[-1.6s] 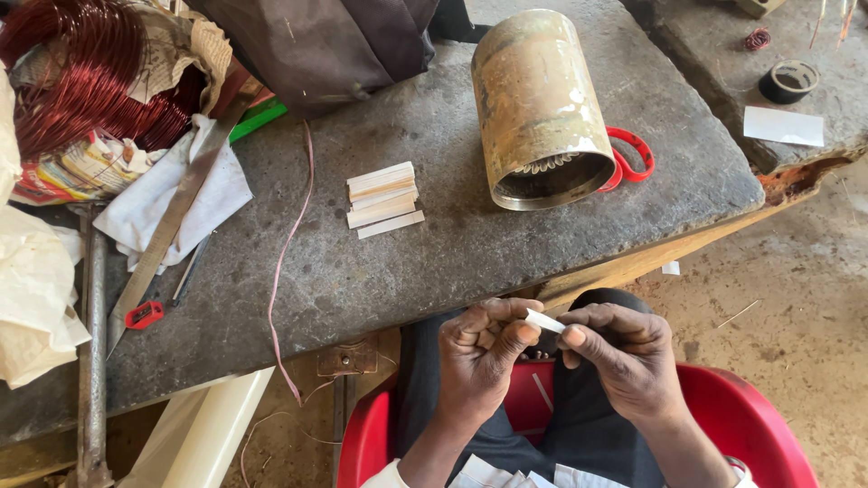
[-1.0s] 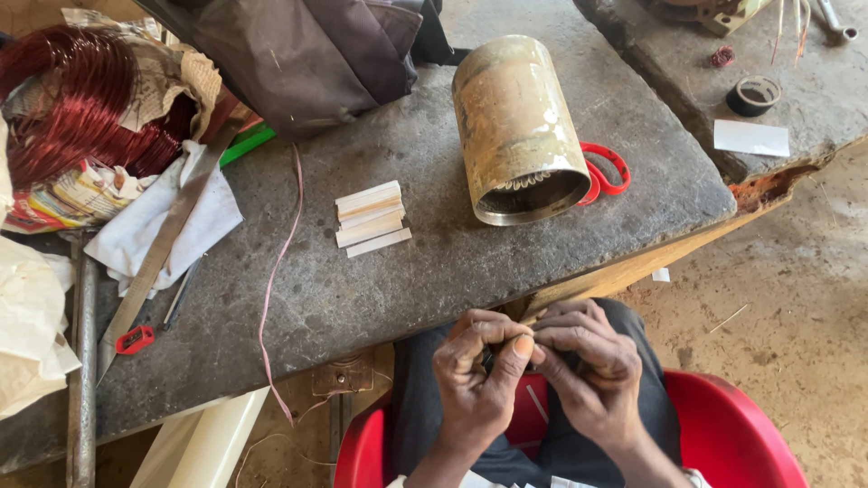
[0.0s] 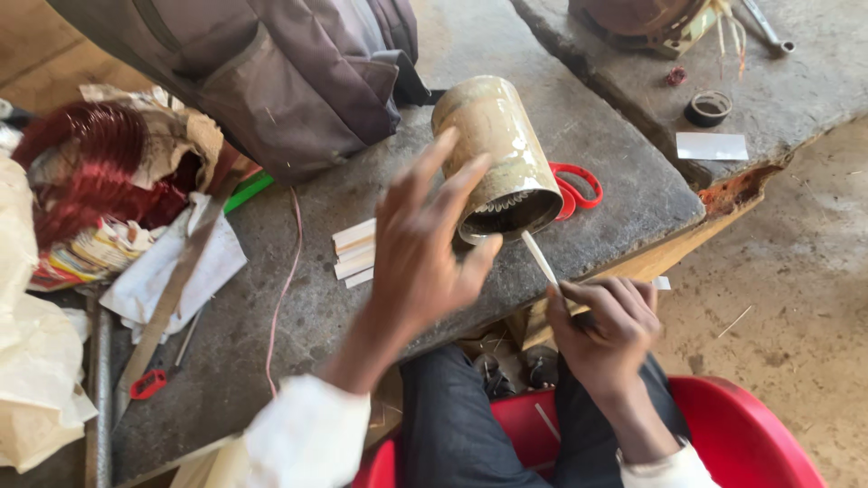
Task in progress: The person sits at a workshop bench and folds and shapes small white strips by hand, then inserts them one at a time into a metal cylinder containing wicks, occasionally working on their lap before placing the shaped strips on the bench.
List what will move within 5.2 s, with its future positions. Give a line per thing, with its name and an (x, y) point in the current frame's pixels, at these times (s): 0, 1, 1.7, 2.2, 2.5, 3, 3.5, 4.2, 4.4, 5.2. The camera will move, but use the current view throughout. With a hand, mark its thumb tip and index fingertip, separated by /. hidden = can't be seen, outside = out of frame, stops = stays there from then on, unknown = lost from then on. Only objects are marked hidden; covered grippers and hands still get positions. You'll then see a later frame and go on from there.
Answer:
small white strip: (540, 260) hidden (529, 209) (521, 203) (528, 208) (539, 217) (530, 207) (522, 198) stops
left hand: (490, 242)/(475, 164) (535, 177)/(549, 137) (518, 161)/(529, 116) (526, 167)/(537, 119) (526, 170)/(541, 117) (532, 166)/(543, 113) (526, 166)/(540, 112) (527, 165)/(540, 114) (524, 161)/(537, 109) (526, 153)/(537, 105)
right hand: (557, 289)/(566, 291) (527, 243)/(534, 232) (527, 215)/(535, 203) (527, 214)/(535, 206) (531, 210)/(536, 205) (530, 229)/(550, 209) (526, 216)/(540, 201) (535, 276)/(550, 245) (504, 337)/(542, 263) (485, 319)/(530, 228)

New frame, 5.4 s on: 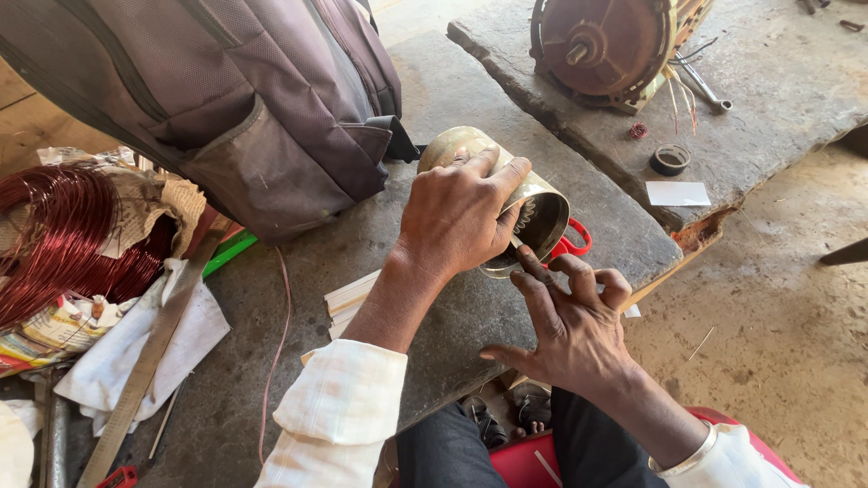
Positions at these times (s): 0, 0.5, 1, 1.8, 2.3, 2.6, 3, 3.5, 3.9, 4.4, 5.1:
small white strip: (517, 243) hidden hidden hidden hidden (524, 332) (431, 303) (421, 314) stops
small white strip: hidden hidden hidden hidden hidden (381, 331) (381, 331) (456, 424) outside outside outside
left hand: (515, 202)/(521, 158) (517, 201)/(521, 159) (510, 202)/(518, 160) (491, 228)/(510, 181) (498, 224)/(477, 173) (393, 364)/(359, 305) (432, 409)/(367, 332) (433, 460)/(432, 442) outside/(514, 476) outside outside
right hand: (487, 358)/(520, 271) (484, 345)/(514, 261) (536, 391)/(552, 386) (498, 257)/(511, 253) (496, 254)/(510, 252) (543, 360)/(561, 366) (450, 320)/(463, 316) (458, 466)/(448, 435) (529, 486)/outside outside outside

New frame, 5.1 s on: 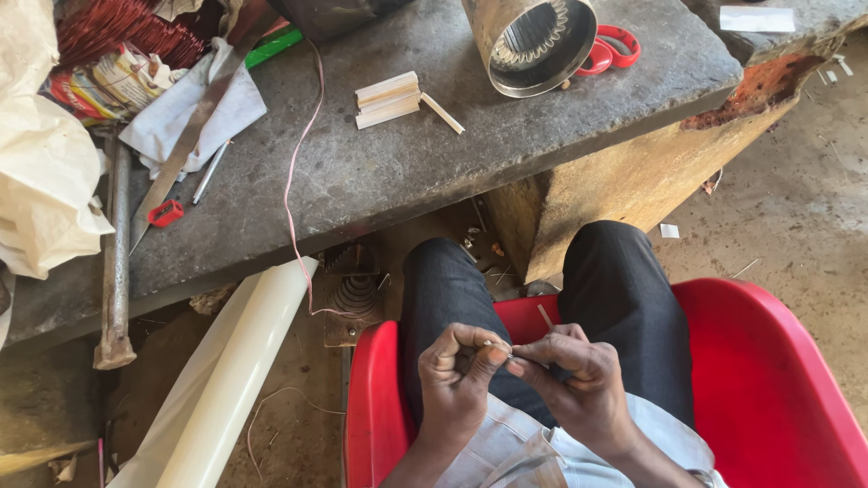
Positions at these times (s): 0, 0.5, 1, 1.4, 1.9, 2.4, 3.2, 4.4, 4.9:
small white strip: (499, 347) (500, 268) (506, 267) (517, 262) (498, 279) (409, 262) (474, 104) stops
left hand: (504, 352)/(496, 347) (511, 281)/(508, 270) (508, 270)/(502, 266) (506, 273)/(507, 251) (480, 262)/(475, 271) (371, 259)/(373, 266) (416, 89)/(394, 70) (466, 152)/(456, 140) (470, 135)/(461, 133)
right hand: (508, 372)/(514, 351) (521, 299)/(529, 275) (520, 297)/(555, 295) (549, 279)/(544, 265) (517, 297)/(526, 290) (534, 323)/(517, 292) (512, 264)/(517, 253) (473, 204)/(507, 120) (491, 198)/(509, 128)

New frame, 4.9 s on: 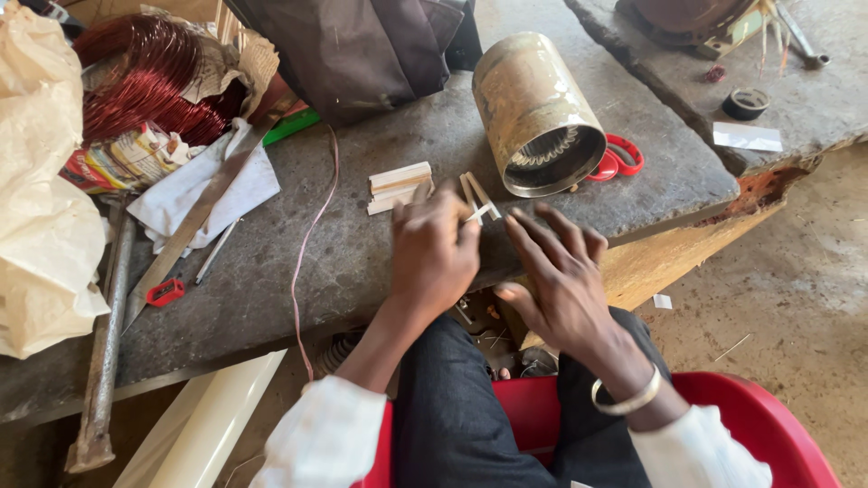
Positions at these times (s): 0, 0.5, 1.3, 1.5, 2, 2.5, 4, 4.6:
small white strip: (479, 211) (521, 370) (500, 366) (497, 378) (503, 378) (496, 373) (482, 365) (478, 361)
left hand: (476, 218)/(468, 216) (499, 364)/(484, 334) (497, 375)/(501, 348) (499, 390)/(499, 358) (492, 379)/(489, 356) (488, 362)/(486, 359) (492, 367)/(489, 359) (484, 362)/(484, 363)
right hand: (497, 285)/(515, 215) (528, 348)/(510, 343) (518, 361)/(512, 331) (517, 370)/(510, 339) (501, 392)/(506, 358) (491, 383)/(496, 357) (499, 382)/(506, 355) (496, 384)/(516, 380)

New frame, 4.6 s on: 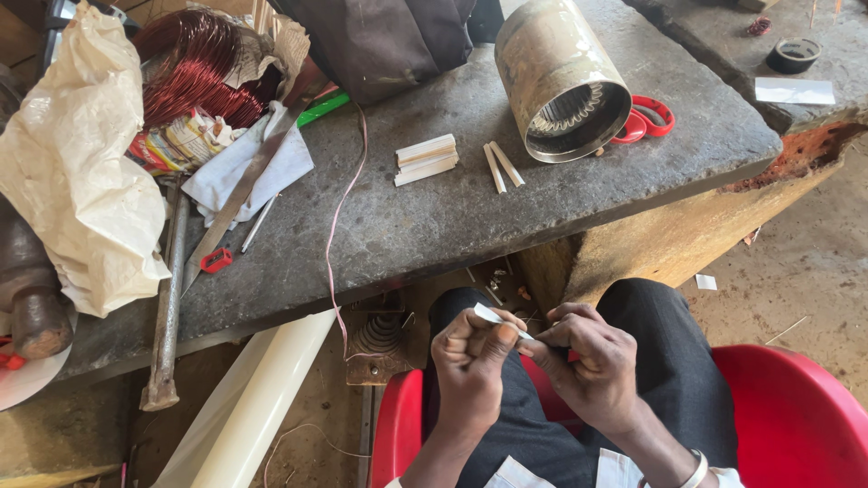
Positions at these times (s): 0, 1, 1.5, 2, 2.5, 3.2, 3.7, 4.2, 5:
small white strip: (502, 323) (494, 166) stops
small white strip: hidden hidden (458, 261) (537, 293) (524, 331) (514, 327) (496, 319) (494, 321) (506, 166)
left hand: (510, 329)/(510, 331) (471, 219)/(436, 177) (442, 270)/(445, 256) (526, 319)/(514, 312) (531, 342)/(529, 317) (500, 320)/(503, 321) (509, 325)/(505, 325) (497, 318)/(496, 323) (462, 214)/(416, 164)
right hand: (522, 352)/(543, 348) (525, 223)/(555, 228) (593, 308)/(603, 305) (540, 292)/(529, 287) (535, 326)/(536, 301) (512, 346)/(520, 326) (518, 346)/(523, 323) (510, 343)/(537, 339) (506, 185)/(540, 196)

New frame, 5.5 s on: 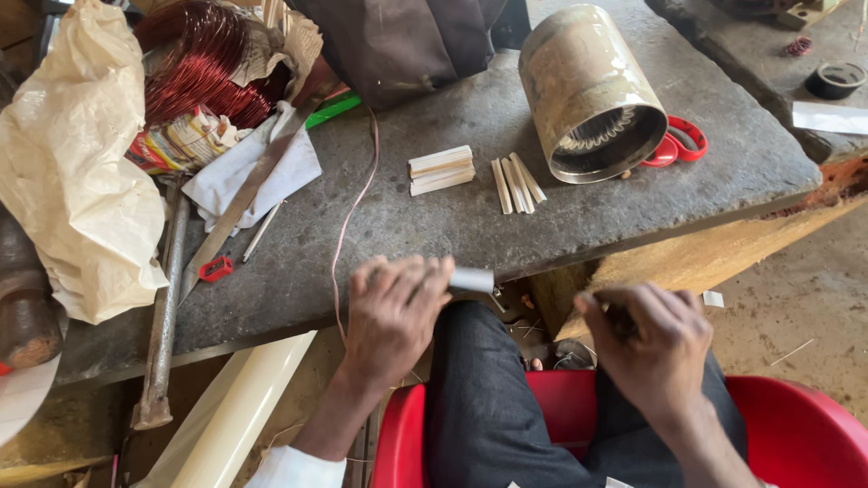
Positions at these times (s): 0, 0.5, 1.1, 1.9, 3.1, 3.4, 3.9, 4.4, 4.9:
small white strip: (465, 279) (563, 328) (560, 361) (552, 359) (511, 303) (506, 300) (532, 321) (523, 181) (524, 182)
left hand: (452, 292)/(449, 258) (547, 359)/(523, 331) (562, 376)/(563, 350) (544, 360)/(540, 340) (523, 317)/(519, 314) (517, 305)/(512, 311) (434, 271)/(432, 272) (478, 232)/(437, 178) (436, 298)/(428, 258)
right hand: (578, 298)/(598, 301) (569, 334)/(554, 331) (569, 361)/(587, 379) (538, 379)/(547, 347) (526, 331)/(530, 302) (522, 325)/(536, 324) (546, 351)/(570, 362) (510, 198)/(550, 211) (644, 355)/(645, 354)

